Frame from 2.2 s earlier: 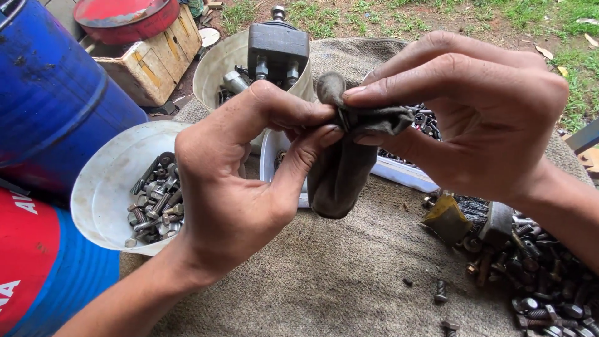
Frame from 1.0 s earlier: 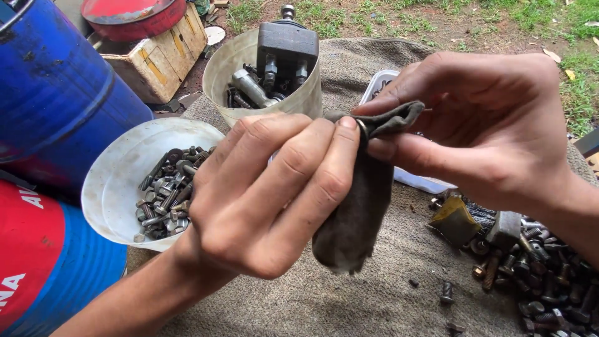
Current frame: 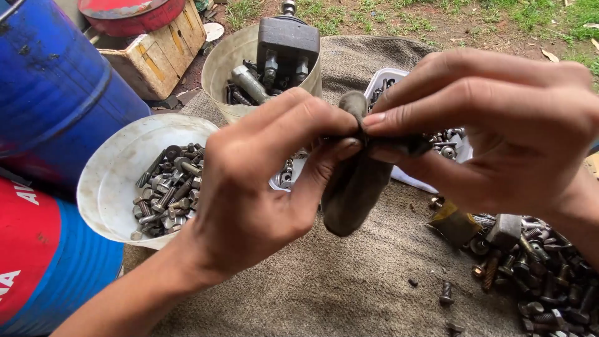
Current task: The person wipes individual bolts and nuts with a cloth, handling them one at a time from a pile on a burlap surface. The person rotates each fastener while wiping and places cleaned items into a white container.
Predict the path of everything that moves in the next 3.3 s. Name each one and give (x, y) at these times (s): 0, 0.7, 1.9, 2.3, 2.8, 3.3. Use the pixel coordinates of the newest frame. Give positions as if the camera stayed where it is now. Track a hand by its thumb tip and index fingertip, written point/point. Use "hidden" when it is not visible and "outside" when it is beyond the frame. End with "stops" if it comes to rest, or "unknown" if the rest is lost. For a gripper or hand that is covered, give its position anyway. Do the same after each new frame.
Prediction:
dark olive wiping cloth: (359, 178) (367, 169) (421, 139) (430, 150) (440, 118) (404, 126)
hex bolt with washer: (354, 134) (357, 132) (353, 117) (347, 130) (349, 135) (348, 136)
left hand: (351, 142)/(353, 136) (346, 132)/(347, 125) (342, 115)/(347, 100) (317, 109)/(346, 113) (316, 115)/(347, 116) (316, 117)/(346, 118)
right hand: (379, 150)/(380, 121) (392, 116)/(391, 80) (403, 74)/(399, 57) (393, 93)/(376, 87) (378, 133)/(362, 121) (382, 147)/(360, 131)

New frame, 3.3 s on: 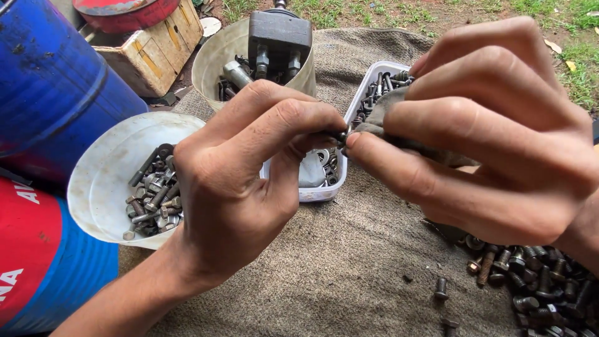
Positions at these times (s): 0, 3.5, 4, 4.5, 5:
dark olive wiping cloth: (398, 126) hidden hidden (418, 166) (391, 170)
hex bolt with washer: (341, 137) hidden hidden (355, 133) (329, 101)
left hand: (308, 118)/(338, 119) (326, 132)/(348, 138) (334, 138)/(345, 155) (338, 133)/(341, 139) (328, 117)/(330, 105)

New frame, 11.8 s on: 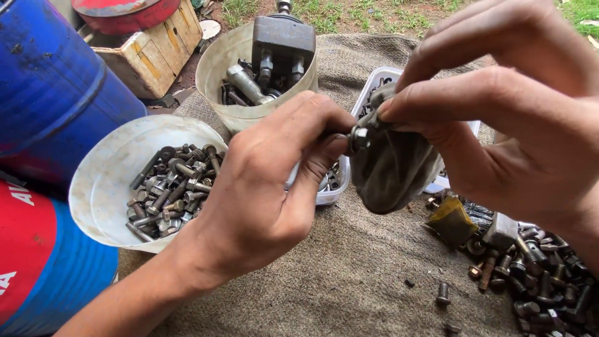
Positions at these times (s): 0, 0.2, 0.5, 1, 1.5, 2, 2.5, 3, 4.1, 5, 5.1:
dark olive wiping cloth: hidden (397, 175) (402, 172) (399, 201) (392, 204) (397, 160) (383, 192) (376, 192) (378, 183) (368, 211) (368, 209)
hex bolt with washer: (358, 139) (363, 146) (362, 151) (354, 164) (353, 155) (353, 146) (354, 139) (352, 138) (352, 128) (352, 141) (353, 138)
left hand: (339, 143)/(352, 135) (349, 148)/(359, 146) (351, 152)/(357, 152) (328, 156)/(348, 166) (333, 153)/(350, 167) (339, 145)/(348, 132) (332, 140)/(336, 125) (342, 146)/(358, 129) (337, 138)/(353, 121) (340, 149)/(342, 136) (338, 147)/(340, 138)

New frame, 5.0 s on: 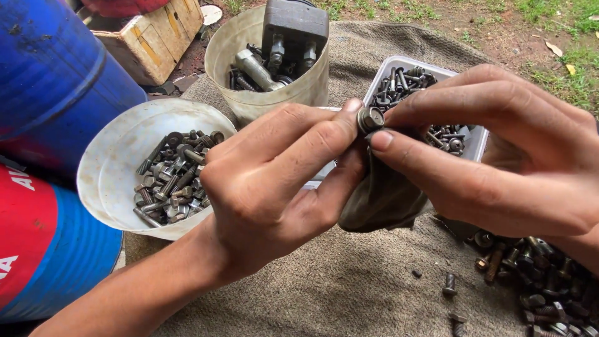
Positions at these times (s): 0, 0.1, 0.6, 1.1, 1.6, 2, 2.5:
dark olive wiping cloth: (382, 192) (382, 190) (389, 189) (393, 184) (404, 165) (406, 186) (399, 189)
hex bolt with washer: (370, 120) (371, 117) (382, 122) (378, 116) (362, 105) (379, 116) (387, 122)
left hand: (357, 128)/(360, 114) (355, 126)/(358, 116) (356, 130)/(367, 126) (361, 124)/(370, 117) (353, 120)/(363, 107) (360, 130)/(369, 114) (373, 138)/(382, 128)
right hand: (407, 132)/(379, 133) (408, 131)/(376, 132) (403, 138)/(389, 138) (405, 140)/(399, 127) (418, 90)/(417, 89) (427, 143)/(405, 127) (410, 146)/(397, 139)

